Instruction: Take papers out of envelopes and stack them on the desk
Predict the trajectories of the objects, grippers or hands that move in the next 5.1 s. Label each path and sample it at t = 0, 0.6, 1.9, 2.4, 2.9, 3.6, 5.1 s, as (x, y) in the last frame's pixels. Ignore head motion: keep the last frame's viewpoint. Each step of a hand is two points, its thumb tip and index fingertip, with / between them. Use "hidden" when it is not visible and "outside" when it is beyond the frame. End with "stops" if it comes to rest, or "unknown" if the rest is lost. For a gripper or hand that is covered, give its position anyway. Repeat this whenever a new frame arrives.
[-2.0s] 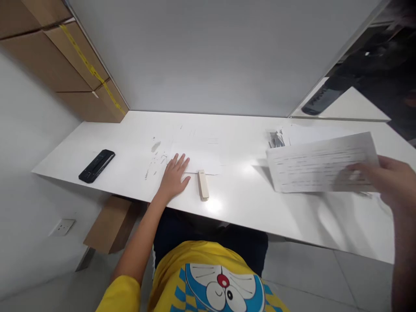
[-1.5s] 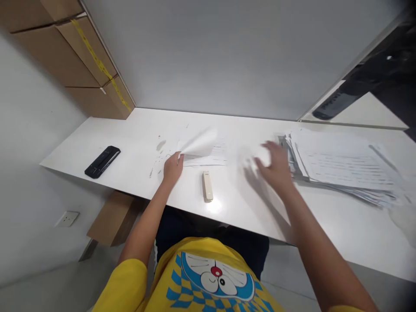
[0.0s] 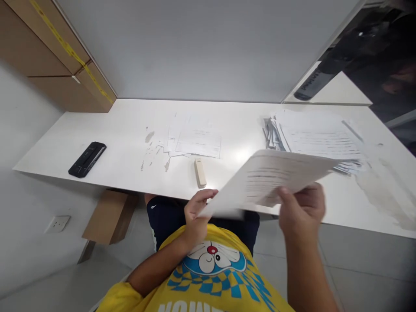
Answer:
printed paper set with title page: (270, 179) (261, 205) (240, 200) (274, 171) (316, 135) stops
paper form set with boxed table: hidden hidden hidden hidden (195, 137) (206, 138) (203, 137)
left hand: (209, 206)/(212, 194) (222, 207)/(219, 195) (204, 191)/(207, 182) (206, 204)/(206, 189) (207, 203)/(205, 189) (180, 150)/(174, 140) (181, 132)/(187, 134)
right hand: (278, 190)/(285, 182) (277, 200)/(275, 196) (263, 193)/(253, 190) unknown

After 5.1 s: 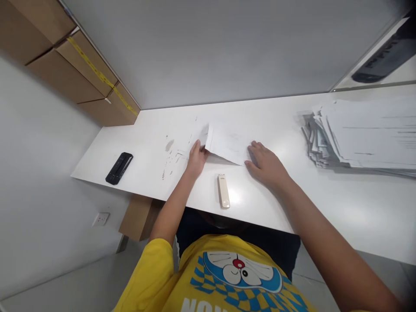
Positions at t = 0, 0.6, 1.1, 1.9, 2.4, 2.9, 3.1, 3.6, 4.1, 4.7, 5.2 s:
paper form set with boxed table: (224, 144) (218, 141) (164, 163) (180, 197) (177, 196) (180, 206) (180, 212) (194, 230) (215, 225) (222, 233) (233, 237)
left hand: (200, 140)/(206, 140) (200, 141)/(192, 157) (148, 175)/(153, 167) (168, 219)/(176, 207) (173, 208)/(172, 200) (160, 217)/(167, 204) (155, 224)/(161, 210) (174, 235)/(172, 220) (163, 206)/(176, 196) (181, 214)/(182, 205) (201, 205)/(198, 199)
right hand: (248, 161)/(248, 147) (247, 160)/(246, 148) (241, 162)/(245, 146) (209, 205)/(197, 196) (196, 210)/(188, 194) (212, 225)/(201, 220) (221, 230)/(206, 230) (229, 243)/(224, 233) (242, 219)/(238, 207) (253, 235)/(251, 223) (263, 234)/(264, 225)

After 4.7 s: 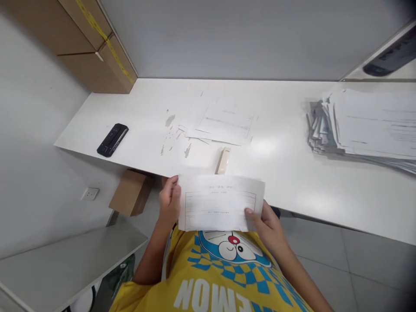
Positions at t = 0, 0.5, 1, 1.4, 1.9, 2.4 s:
paper form set with boxed table: (221, 204) (230, 209) (246, 205) (252, 204) (257, 207) (258, 204)
left hand: (180, 185)/(180, 178) (199, 180)/(196, 176) (204, 177)/(206, 168) (218, 176)/(224, 161) (221, 175)/(231, 164) (223, 174)/(231, 162)
right hand: (247, 207)/(244, 198) (255, 207)/(255, 200) (269, 206)/(270, 199) (275, 205)/(276, 198) (283, 209)/(284, 201) (285, 206)/(286, 198)

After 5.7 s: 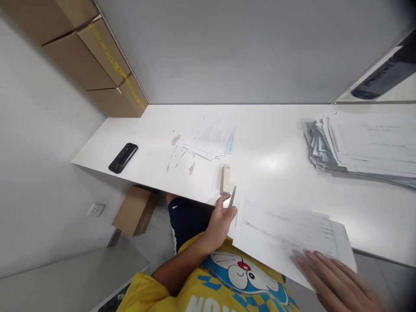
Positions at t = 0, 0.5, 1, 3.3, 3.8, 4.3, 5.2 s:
white printed paper set: (286, 238) (257, 213) (284, 224) (407, 141) stops
paper set with short text lines: hidden hidden hidden (219, 136) (246, 142) (245, 151) (235, 142)
left hand: (236, 207)/(233, 198) (237, 208)/(235, 198) (220, 220)/(226, 208) (222, 150)/(219, 142) (221, 156)/(235, 152) unknown
right hand: (314, 278)/(295, 259) (282, 245)/(273, 226) (289, 237)/(296, 210) unknown

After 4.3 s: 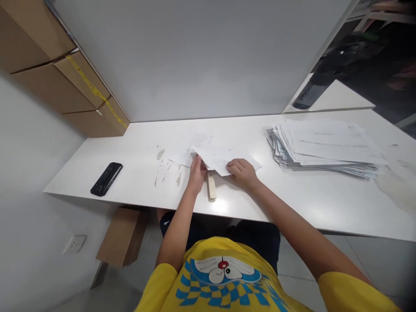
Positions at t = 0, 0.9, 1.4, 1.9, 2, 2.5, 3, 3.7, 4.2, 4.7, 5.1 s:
paper set with short text lines: (224, 160) (215, 153) (202, 184) (232, 207) (226, 202) (235, 222) (254, 221) (253, 216) (279, 187) (315, 147) (315, 147)
paper set with header and paragraphs: hidden hidden hidden (196, 152) (196, 152) (196, 152) (196, 152) (196, 152) (195, 154) (200, 163) (218, 186)
right hand: (227, 168)/(225, 172) (229, 165)/(218, 156) (210, 233)/(199, 222) (246, 206)/(253, 187) (249, 205)/(252, 192) (261, 216)/(255, 211) (276, 214)/(275, 210) (275, 211)/(274, 211) unknown

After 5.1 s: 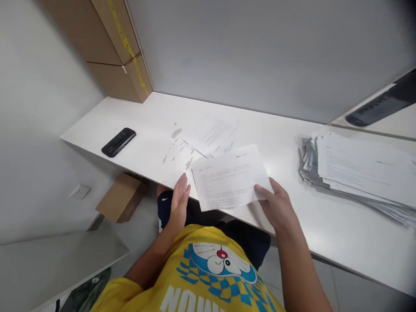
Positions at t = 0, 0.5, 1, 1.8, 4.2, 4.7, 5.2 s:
paper set with header and paragraphs: (231, 179) (245, 208) (250, 206) (254, 221) (367, 172) stops
white text paper sheets: hidden (213, 135) (213, 135) (213, 135) (257, 166) (244, 185) (245, 186)
left hand: (190, 195)/(188, 178) (202, 218)/(195, 196) (214, 199)/(218, 197) (209, 205)/(209, 189) (233, 178)/(249, 176) (218, 158)/(214, 156) (232, 171)/(212, 140)
right hand: (254, 186)/(253, 177) (272, 219)/(272, 212) (277, 217)/(280, 216) (290, 234)/(296, 229) (284, 184)/(263, 179) (261, 192)/(263, 187) (266, 194)/(266, 187)

